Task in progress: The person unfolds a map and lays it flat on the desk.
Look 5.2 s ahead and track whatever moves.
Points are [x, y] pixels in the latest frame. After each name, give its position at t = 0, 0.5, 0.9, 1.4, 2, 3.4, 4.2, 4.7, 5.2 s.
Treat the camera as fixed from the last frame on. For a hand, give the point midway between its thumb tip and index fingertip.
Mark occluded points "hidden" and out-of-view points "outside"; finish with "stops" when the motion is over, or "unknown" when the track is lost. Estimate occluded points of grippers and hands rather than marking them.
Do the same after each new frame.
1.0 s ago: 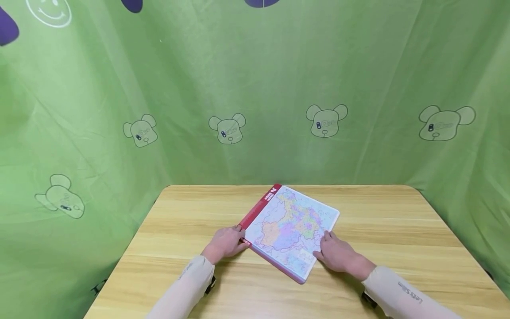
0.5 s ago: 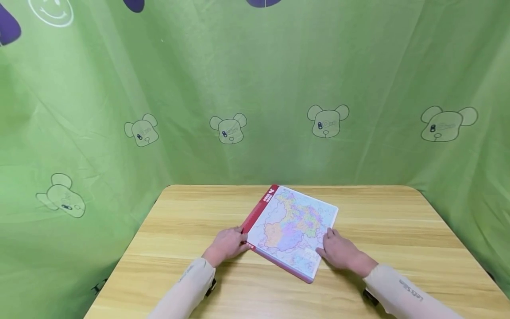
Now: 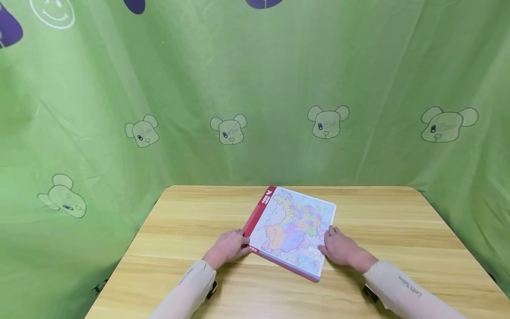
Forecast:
left hand: [263, 248] [264, 250] [264, 252] [265, 251] [267, 253] [264, 258] stops

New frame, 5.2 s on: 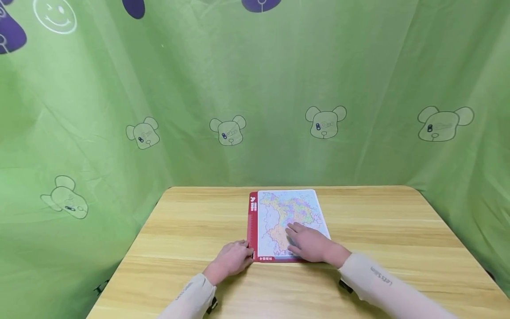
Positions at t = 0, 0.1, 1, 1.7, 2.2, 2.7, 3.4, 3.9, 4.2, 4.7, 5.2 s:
folding map with red border: [289, 224] [289, 224] [289, 224] [289, 223] [289, 222] [290, 222] [291, 220] [292, 219] [294, 218] [297, 215] [302, 212]
right hand: [299, 236] [295, 239] [279, 253] [279, 250] [278, 246] [282, 243] [287, 240] [293, 235] [300, 233] [310, 227] [323, 223]

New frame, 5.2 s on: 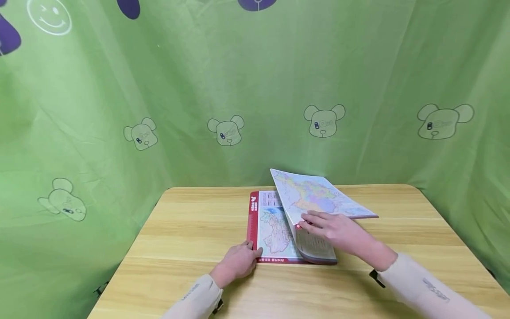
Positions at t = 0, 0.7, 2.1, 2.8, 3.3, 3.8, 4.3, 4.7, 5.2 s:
folding map with red border: [300, 212] [303, 211] [305, 209] [306, 207] [313, 206] [313, 206] [312, 206] [313, 207] [319, 209]
left hand: [273, 253] [271, 256] [259, 255] [250, 254] [250, 253] [244, 252] [238, 253] stops
right hand: [322, 223] [333, 223] [350, 221] [359, 220] [372, 220] [373, 221] [374, 222] [377, 222] [386, 224]

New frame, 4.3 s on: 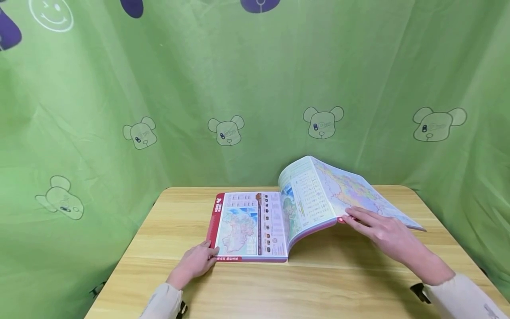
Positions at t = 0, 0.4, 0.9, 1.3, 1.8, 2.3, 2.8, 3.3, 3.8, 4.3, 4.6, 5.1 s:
folding map with red border: [304, 206] [305, 207] [310, 209] [315, 211] [316, 214] [315, 215] [316, 218] stops
right hand: [363, 222] [366, 222] [375, 224] [380, 226] [384, 229] [384, 228] [389, 232] [390, 234] [392, 235] [393, 238] stops

